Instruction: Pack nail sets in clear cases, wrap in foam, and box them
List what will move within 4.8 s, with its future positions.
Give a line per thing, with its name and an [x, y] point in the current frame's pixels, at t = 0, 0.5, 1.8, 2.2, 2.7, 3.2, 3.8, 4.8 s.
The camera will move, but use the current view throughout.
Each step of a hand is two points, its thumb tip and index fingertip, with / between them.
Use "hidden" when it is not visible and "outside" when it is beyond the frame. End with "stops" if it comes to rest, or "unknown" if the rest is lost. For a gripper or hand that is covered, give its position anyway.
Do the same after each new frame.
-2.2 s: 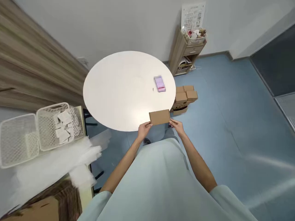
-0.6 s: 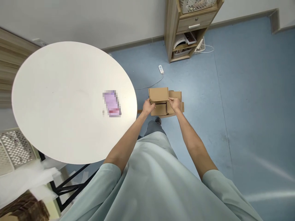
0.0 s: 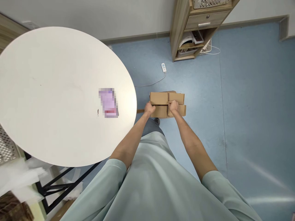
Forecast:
small brown cardboard box: [159, 98] [161, 105] stops
left hand: [156, 107]/[155, 102] [158, 112]/[155, 106] outside outside outside outside outside outside

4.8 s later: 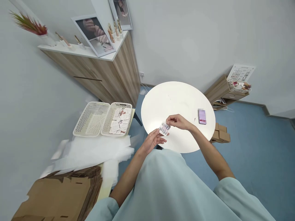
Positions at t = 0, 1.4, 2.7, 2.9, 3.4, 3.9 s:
card of press-on nails: [165, 129] [173, 128] [172, 124] [172, 125] [172, 127] [176, 128]
left hand: [159, 128]/[165, 130] [170, 131]/[172, 126] [165, 126]/[162, 124] [166, 127]/[163, 128] [164, 125]/[163, 125] [174, 126]/[172, 122]
right hand: [167, 123]/[167, 125] [178, 121]/[177, 124] [180, 124]/[179, 126] [180, 124]/[179, 126] [180, 127]/[177, 127] [179, 132]/[176, 131]

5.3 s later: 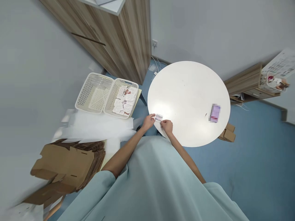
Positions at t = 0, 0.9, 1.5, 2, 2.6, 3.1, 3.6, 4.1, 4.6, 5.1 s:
clear plastic hinged case: hidden hidden [93, 83] [91, 85] [142, 111] [173, 120] [173, 124] [167, 128] [169, 125] [167, 121]
left hand: [155, 120]/[156, 114] [94, 95]/[94, 88] [91, 86]/[96, 84] [90, 87]/[92, 85] [136, 110]/[137, 110] [173, 121]/[168, 113] [177, 128]/[173, 118] [170, 135]/[169, 124] [164, 128]/[165, 118] [163, 123]/[162, 113]
right hand: [163, 122]/[160, 124] [136, 111]/[139, 112] [137, 118]/[140, 119] [137, 118]/[139, 119] [145, 117]/[148, 114] [176, 126]/[176, 128] [174, 131]/[176, 131] [166, 139]/[167, 125] [173, 126]/[170, 125] [172, 120]/[171, 123]

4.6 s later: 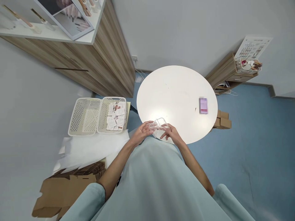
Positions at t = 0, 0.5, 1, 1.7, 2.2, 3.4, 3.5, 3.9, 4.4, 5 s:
card of press-on nails: [152, 124] [152, 124] [152, 124] [152, 125] [150, 119] [149, 132] [149, 132] [149, 132] [150, 127] [152, 128]
clear plastic hinged case: [159, 127] [157, 124] [141, 131] [132, 134] [141, 128] [148, 127] [148, 127] [148, 128] [149, 127] [151, 128]
left hand: [154, 131]/[154, 122] [153, 127]/[152, 119] [138, 132]/[137, 127] [128, 138]/[129, 132] [137, 130]/[138, 124] [142, 129]/[145, 123] [143, 129]/[145, 124] [143, 128]/[145, 123] [142, 124]/[146, 121] [146, 127]/[148, 121]
right hand: [162, 128]/[161, 127] [161, 122]/[162, 125] [155, 124]/[156, 122] [154, 125]/[155, 122] [152, 120]/[156, 117] [154, 116]/[155, 120] [154, 114]/[155, 121] [154, 116]/[154, 119] [155, 131]/[155, 128] [156, 132]/[157, 134]

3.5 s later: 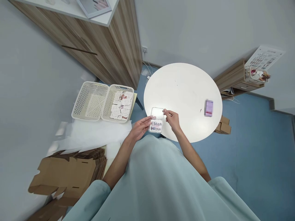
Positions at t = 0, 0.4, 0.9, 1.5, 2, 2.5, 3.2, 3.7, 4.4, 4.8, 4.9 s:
card of press-on nails: [156, 126] [157, 125] [159, 121] [160, 122] [162, 121] [161, 122] hidden hidden [142, 123] stops
clear plastic hinged case: [156, 120] [157, 121] [159, 121] [160, 122] [162, 121] [161, 121] [158, 120] stops
white foam sheet: hidden hidden hidden hidden hidden hidden hidden hidden [100, 134] [91, 135] [89, 135]
left hand: [151, 122]/[153, 117] [152, 121]/[153, 116] [152, 116]/[155, 114] [156, 119]/[157, 115] [158, 123]/[156, 119] [158, 124]/[154, 120] [155, 123]/[154, 121] [135, 127]/[134, 126] [104, 135]/[100, 133] [96, 135]/[99, 134] [95, 136]/[97, 134]
right hand: [164, 109]/[163, 115] [166, 110]/[164, 113] [165, 125]/[164, 122] [165, 126]/[164, 129] [166, 126]/[166, 130] [164, 126]/[164, 129] [160, 125]/[160, 129] [148, 124]/[150, 127] [119, 132]/[121, 133] [112, 134]/[114, 132] [108, 134]/[110, 128]

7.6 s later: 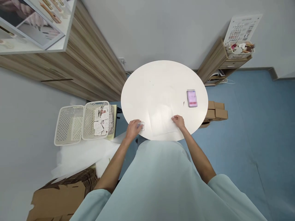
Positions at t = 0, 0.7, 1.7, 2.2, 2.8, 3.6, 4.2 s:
card of press-on nails: [141, 126] [154, 124] [157, 127] hidden hidden hidden hidden
clear plastic hinged case: [141, 126] [155, 124] [157, 127] [160, 127] [157, 128] hidden hidden
white foam sheet: [162, 112] [164, 115] [161, 114] [157, 115] [156, 116] [156, 125] [155, 124]
left hand: [141, 125]/[142, 122] [154, 128]/[154, 120] [156, 124]/[156, 123] [155, 127]/[155, 128] [153, 126]/[153, 123] [152, 140]/[157, 132] [153, 135]/[154, 130]
right hand: [172, 118]/[173, 118] [177, 123]/[177, 122] [162, 131]/[162, 133] [161, 128]/[162, 128] [160, 126]/[163, 128] [159, 133]/[160, 136] [158, 134]/[157, 129]

